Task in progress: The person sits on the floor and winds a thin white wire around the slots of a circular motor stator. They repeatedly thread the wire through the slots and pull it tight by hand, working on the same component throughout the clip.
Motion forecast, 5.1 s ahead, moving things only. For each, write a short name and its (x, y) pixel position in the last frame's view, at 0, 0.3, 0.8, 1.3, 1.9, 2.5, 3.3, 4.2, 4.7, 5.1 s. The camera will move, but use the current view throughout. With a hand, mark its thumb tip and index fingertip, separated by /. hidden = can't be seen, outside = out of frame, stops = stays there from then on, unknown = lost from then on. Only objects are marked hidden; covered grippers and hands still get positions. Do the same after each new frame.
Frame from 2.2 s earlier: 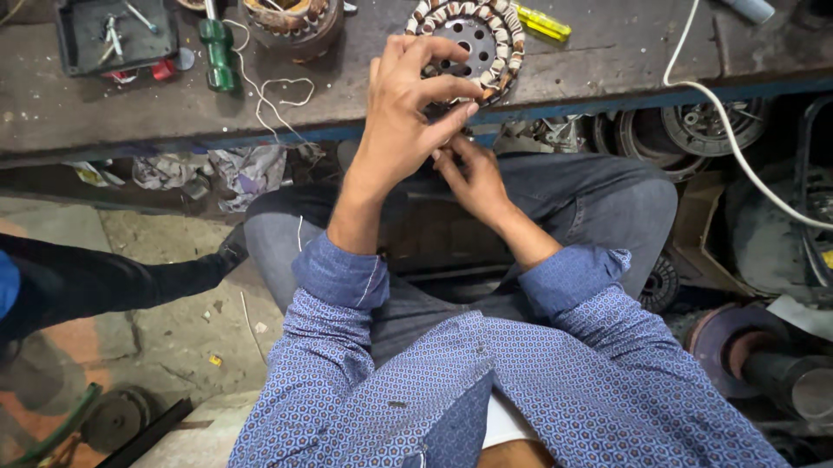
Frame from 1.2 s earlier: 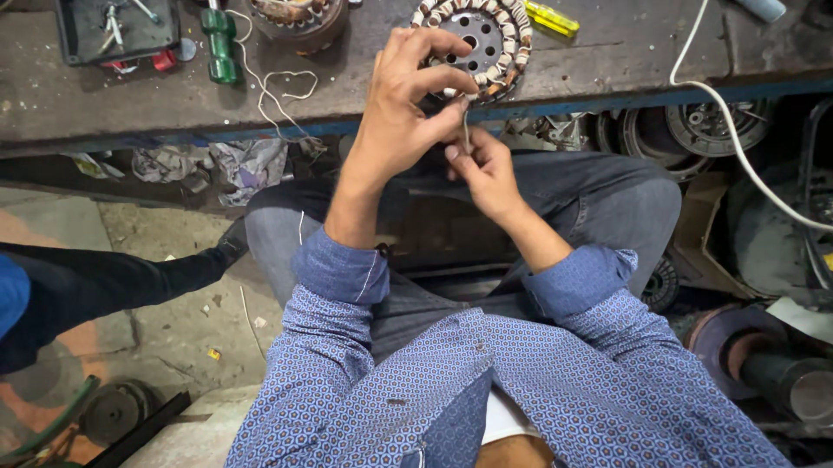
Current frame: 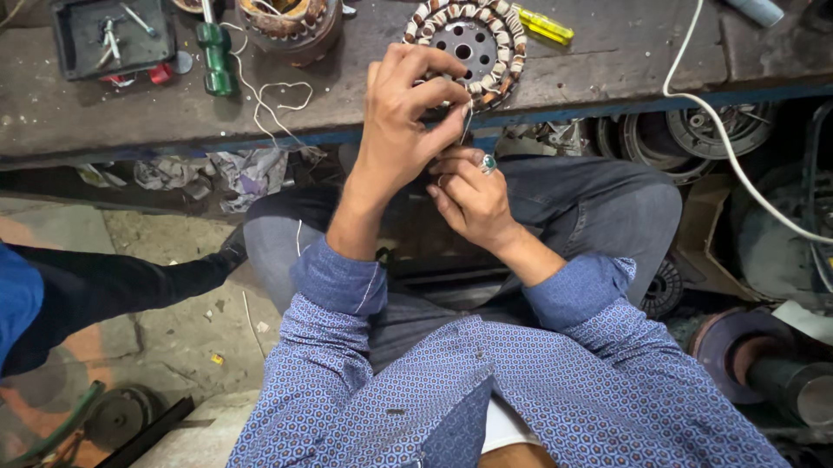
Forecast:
thin white winding wire: (466, 127) (464, 135) (467, 124) (469, 134) (492, 121) (489, 81) (509, 123) (508, 117) (505, 107) (506, 105)
left hand: (463, 113)/(462, 104) (471, 109)/(465, 101) (454, 107)/(451, 95) (459, 112)/(461, 90) (475, 123)/(484, 110) (456, 107)/(463, 69) (483, 144)/(470, 115) (455, 120)/(446, 111) (454, 117)/(445, 108) (462, 133)/(457, 124)
right hand: (429, 185)/(442, 186) (429, 187)/(446, 188) (454, 168)/(455, 180) (487, 189)/(483, 209) (513, 126)/(530, 114) (520, 55)/(525, 42) (509, 70)/(506, 65) (503, 72)/(509, 66) (503, 72)/(510, 70) (510, 61)/(517, 61)

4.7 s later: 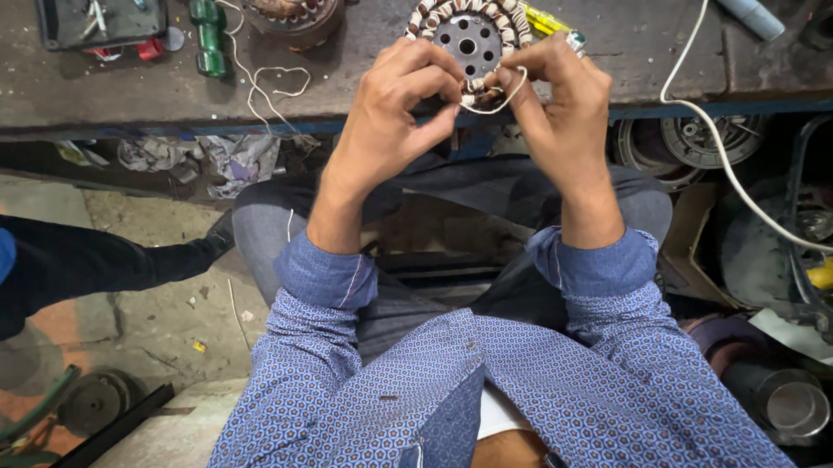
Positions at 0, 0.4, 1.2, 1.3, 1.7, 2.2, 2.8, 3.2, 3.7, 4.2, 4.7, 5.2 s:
thin white winding wire: (505, 103) (506, 101) (506, 103) (507, 101) (505, 96) (498, 109) (503, 102) (499, 103) (490, 92) (486, 99) (516, 122) (521, 119)
left hand: (454, 111)/(446, 101) (461, 127)/(457, 118) (456, 121)/(449, 111) (458, 120)/(450, 111) (456, 112)/(449, 106) (454, 114)/(445, 105) (459, 114)/(452, 103) (460, 120)/(452, 109) (460, 116)/(450, 106) (468, 119)/(462, 106) (469, 95)/(466, 84) (485, 98)/(481, 82)
right hand: (504, 68)/(511, 66) (511, 57)/(518, 57) (510, 59)/(517, 62) (506, 54)/(512, 58) (505, 49)/(511, 47) (495, 61)/(502, 59) (495, 61)/(500, 58) (489, 63)/(493, 60) (498, 81)/(496, 48) (489, 77)/(488, 51) (485, 68)/(498, 62) (498, 71)/(512, 69)

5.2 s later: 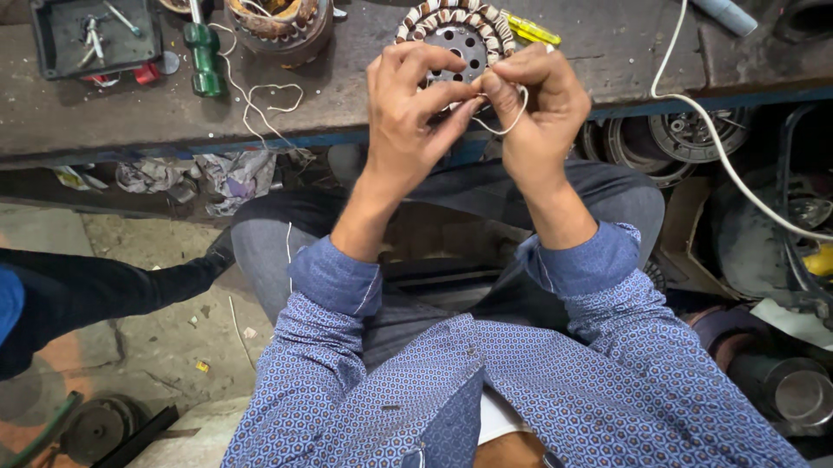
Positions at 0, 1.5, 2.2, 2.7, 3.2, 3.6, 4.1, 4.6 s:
thin white winding wire: (513, 125) (482, 91) (476, 101) (477, 91) (468, 96) (460, 100) (471, 91) (468, 89)
left hand: (477, 106)/(472, 90) (440, 110)/(436, 103) (440, 104)/(436, 97) (443, 109)/(438, 104) (437, 101)/(437, 99) (435, 97)/(434, 98) (460, 123)/(451, 99) (460, 110)/(453, 99)
right hand: (489, 78)/(503, 76) (494, 70)/(502, 69) (489, 72)/(498, 74) (491, 77)/(500, 73) (479, 84)/(482, 77) (480, 88)/(478, 82) (478, 86)/(478, 82) (486, 84)/(486, 79)

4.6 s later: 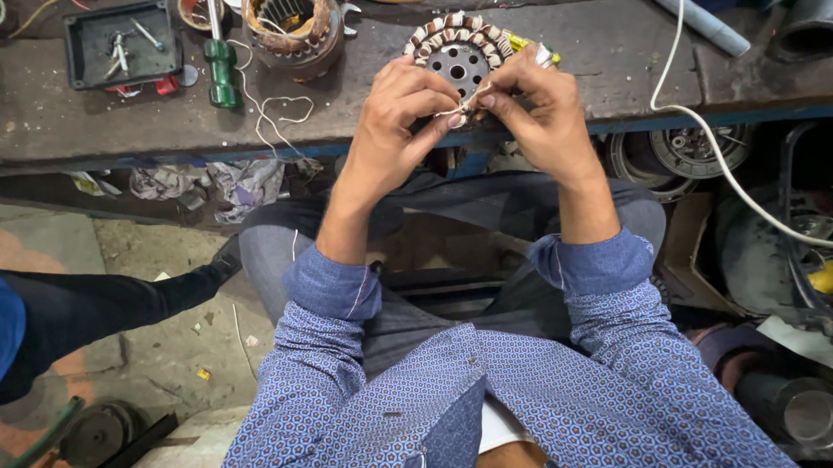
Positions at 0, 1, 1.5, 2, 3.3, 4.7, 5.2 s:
round motor stator with white-wrapped coils: (457, 72) (425, 88) (419, 86) (423, 93) (453, 76) stops
thin white winding wire: (466, 101) (434, 138) (430, 109) (451, 111) (465, 126) (496, 126) (504, 111)
left hand: (458, 122)/(451, 111) (445, 131)/(428, 120) (444, 129)/(430, 112) (449, 157)/(435, 141) (452, 154)/(458, 146) (456, 110)/(449, 113) (462, 113)/(467, 108)
right hand: (483, 97)/(483, 92) (457, 111)/(456, 107) (461, 110)/(462, 107) (467, 117)/(463, 107) (472, 98)/(469, 89) (489, 97)/(493, 94) (509, 88)/(513, 80)

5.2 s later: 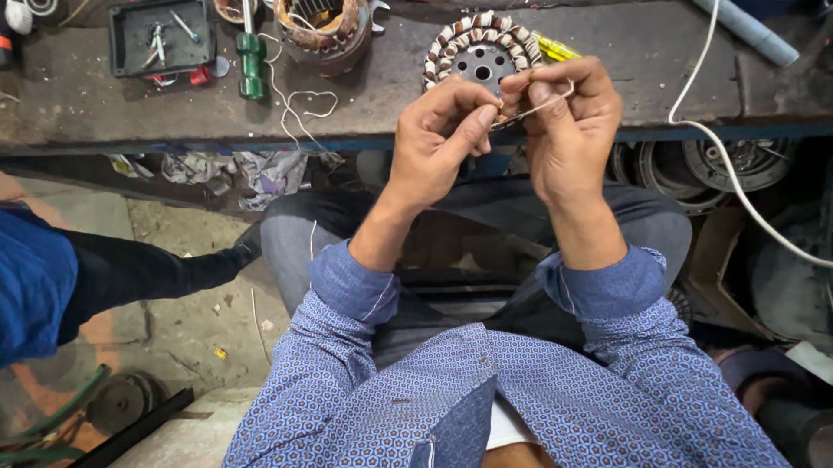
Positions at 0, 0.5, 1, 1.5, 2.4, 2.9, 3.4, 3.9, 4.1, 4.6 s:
thin white winding wire: (534, 109) (529, 121) (500, 132) (496, 129) (493, 111) (481, 118) (487, 104) (486, 100) (482, 110) (482, 112)
left hand: (490, 110)/(495, 106) (504, 146)/(497, 137) (476, 130)/(470, 118) (473, 123)/(470, 109) (477, 133)/(471, 120) (467, 132)/(471, 118) (475, 134)/(473, 119) (480, 125)/(475, 114) (477, 114)/(476, 101) (469, 116)/(472, 99)
right hand: (540, 86)/(545, 78) (543, 84)/(548, 80) (519, 97)/(514, 96) (510, 94)/(509, 93) (509, 103)/(513, 96) (499, 99)/(502, 94) (503, 93)/(507, 86) (501, 94)/(505, 87) (500, 94)/(505, 89) (499, 100)/(499, 94)

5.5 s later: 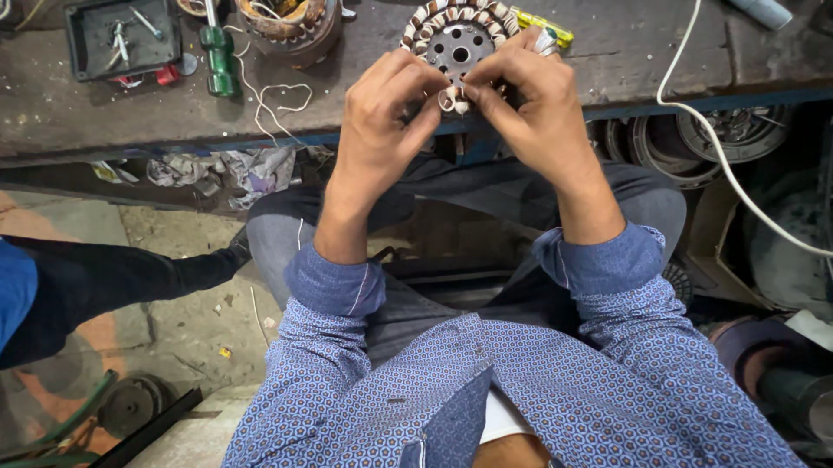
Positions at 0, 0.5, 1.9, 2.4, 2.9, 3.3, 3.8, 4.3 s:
round motor stator with white-wrapped coils: (461, 55) (440, 55) (410, 78) (384, 81) (384, 81) (442, 62) (436, 65) (398, 84)
thin white winding wire: (446, 101) (424, 120) (443, 172) (406, 173) (443, 137) (471, 110) (480, 115) (464, 111)
left hand: (441, 99)/(439, 87) (417, 85)/(394, 117) (474, 249)/(471, 242) (418, 215)/(429, 205) (470, 186)/(459, 170) (437, 124)/(431, 112) (438, 133)/(433, 113) (415, 138)/(410, 122)
right hand: (470, 87)/(473, 78) (480, 92)/(468, 84) (456, 95)/(445, 96) (424, 179)/(393, 152) (423, 123)/(425, 118) (555, 41)/(523, 76) (576, 45)/(549, 95) (540, 58)/(525, 97)

